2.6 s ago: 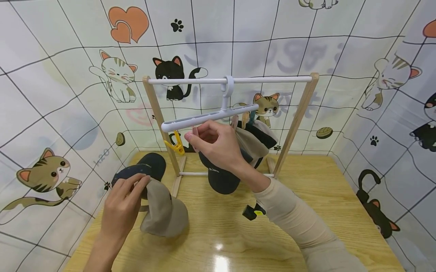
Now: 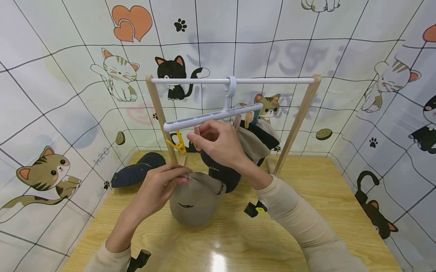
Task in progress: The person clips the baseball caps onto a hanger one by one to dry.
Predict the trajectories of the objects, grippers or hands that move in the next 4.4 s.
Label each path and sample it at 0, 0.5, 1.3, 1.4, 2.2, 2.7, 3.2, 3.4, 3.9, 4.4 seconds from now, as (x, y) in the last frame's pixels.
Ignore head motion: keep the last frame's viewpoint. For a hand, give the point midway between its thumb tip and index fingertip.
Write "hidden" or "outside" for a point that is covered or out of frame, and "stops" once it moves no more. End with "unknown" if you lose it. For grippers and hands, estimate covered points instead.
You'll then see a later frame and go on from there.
beige baseball cap with black lettering: (196, 199) (206, 193) (215, 184) (215, 183) (216, 179) (216, 179) (215, 178) (214, 178) (211, 177) (207, 176)
left hand: (191, 178) (193, 172) (198, 159) (198, 159) (200, 155) (199, 151) (199, 150) (199, 150) (196, 149) (193, 149)

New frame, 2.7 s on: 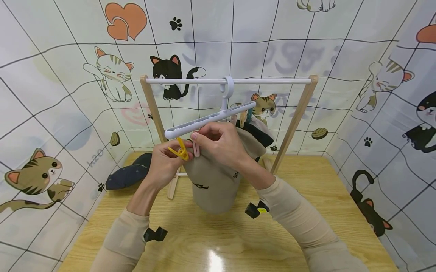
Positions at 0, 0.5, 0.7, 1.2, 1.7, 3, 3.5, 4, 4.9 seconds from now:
beige baseball cap with black lettering: (214, 181) (213, 181) (212, 181) (208, 180) (204, 179) (203, 188) stops
left hand: (195, 151) (196, 150) (196, 150) (193, 150) (190, 150) (142, 175) (123, 186) (126, 188) (125, 184)
right hand: (196, 138) (196, 140) (196, 140) (195, 141) (194, 139) (202, 143) (196, 146) (186, 150) (174, 146)

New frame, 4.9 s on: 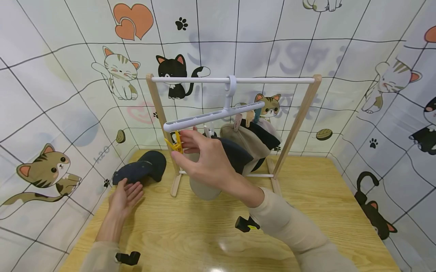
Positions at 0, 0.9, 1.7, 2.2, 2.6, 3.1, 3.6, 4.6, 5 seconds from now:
navy Colorado baseball cap: (141, 168) (142, 168) (137, 181) (136, 191) (138, 189) (135, 197) (151, 198) (189, 194) (190, 191)
left hand: (130, 181) (128, 168) (130, 167) (128, 167) (131, 165) (135, 165) (151, 178) (181, 180) (182, 170)

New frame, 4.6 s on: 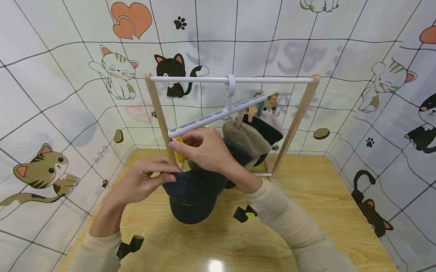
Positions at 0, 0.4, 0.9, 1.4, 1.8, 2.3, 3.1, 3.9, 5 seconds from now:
navy Colorado baseball cap: (193, 193) (192, 192) (192, 191) (192, 191) (193, 193) (193, 193) (192, 186) (194, 182) (193, 172)
left hand: (180, 179) (181, 170) (179, 169) (181, 171) (181, 165) (180, 161) (179, 157) (177, 155) (183, 146)
right hand: (176, 148) (177, 147) (178, 147) (179, 146) (179, 147) (180, 147) (178, 149) (180, 148) (214, 164)

